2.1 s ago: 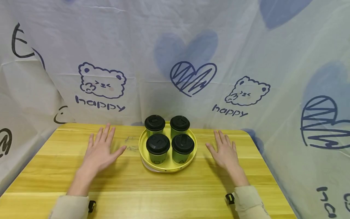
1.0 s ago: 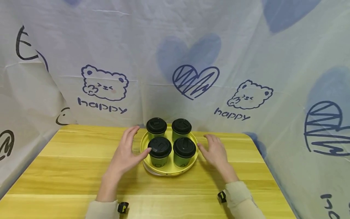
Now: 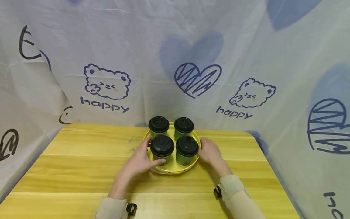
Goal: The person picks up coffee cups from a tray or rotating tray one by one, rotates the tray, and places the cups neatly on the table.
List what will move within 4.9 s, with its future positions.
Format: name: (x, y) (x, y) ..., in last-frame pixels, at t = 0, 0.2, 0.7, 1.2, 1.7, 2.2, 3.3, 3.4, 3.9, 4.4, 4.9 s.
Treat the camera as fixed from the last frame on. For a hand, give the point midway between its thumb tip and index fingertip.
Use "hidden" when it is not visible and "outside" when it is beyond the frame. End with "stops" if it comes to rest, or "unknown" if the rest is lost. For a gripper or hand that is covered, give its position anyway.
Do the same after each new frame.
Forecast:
green paper coffee cup with black lid: (162, 150) (162, 150) (162, 150) (162, 150) (161, 149) (159, 145) (141, 134) (138, 132) (120, 128) (102, 126) (89, 130)
left hand: (158, 145) (160, 147) (161, 148) (162, 148) (160, 147) (158, 143) (141, 133) (139, 132) (122, 127) (104, 125) (91, 127)

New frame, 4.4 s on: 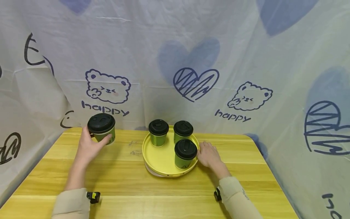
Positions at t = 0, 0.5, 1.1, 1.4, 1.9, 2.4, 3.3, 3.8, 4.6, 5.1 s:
green paper coffee cup with black lid: (102, 129) (90, 132) (81, 137) (79, 139) stops
left hand: (105, 128) (92, 130) (83, 136) (81, 138) (80, 138) (79, 134) (98, 125) (120, 127) (143, 144) (145, 148)

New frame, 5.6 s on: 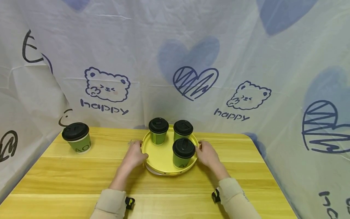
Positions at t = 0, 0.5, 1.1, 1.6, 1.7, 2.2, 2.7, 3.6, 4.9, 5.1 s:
right hand: (195, 143) (197, 140) (197, 144) (197, 147) (197, 147) (196, 150) (198, 145) (196, 146) (195, 152) (196, 151)

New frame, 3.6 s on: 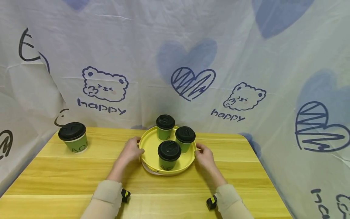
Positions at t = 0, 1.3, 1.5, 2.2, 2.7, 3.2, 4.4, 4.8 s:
right hand: (194, 146) (192, 152) (194, 151) (193, 148) (193, 150) (191, 153) (193, 147) (192, 148)

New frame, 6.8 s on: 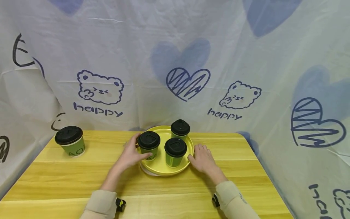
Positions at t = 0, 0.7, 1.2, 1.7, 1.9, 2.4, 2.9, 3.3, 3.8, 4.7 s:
green paper coffee cup with black lid: (149, 145) (149, 145) (148, 142) (142, 136) (137, 133) (127, 132) (119, 135) (110, 137) (102, 139) (101, 140)
left hand: (147, 141) (149, 142) (148, 139) (142, 133) (138, 131) (128, 130) (121, 133) (112, 135) (104, 136) (102, 138)

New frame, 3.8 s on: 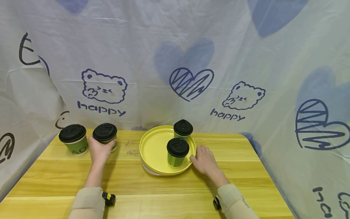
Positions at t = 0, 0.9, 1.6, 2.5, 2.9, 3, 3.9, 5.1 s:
left hand: (107, 135) (105, 137) (102, 137) (129, 133) (140, 140) (142, 144) (143, 148) (143, 144)
right hand: (192, 152) (192, 153) (192, 153) (192, 153) (192, 153) (192, 153) (194, 144) (193, 149)

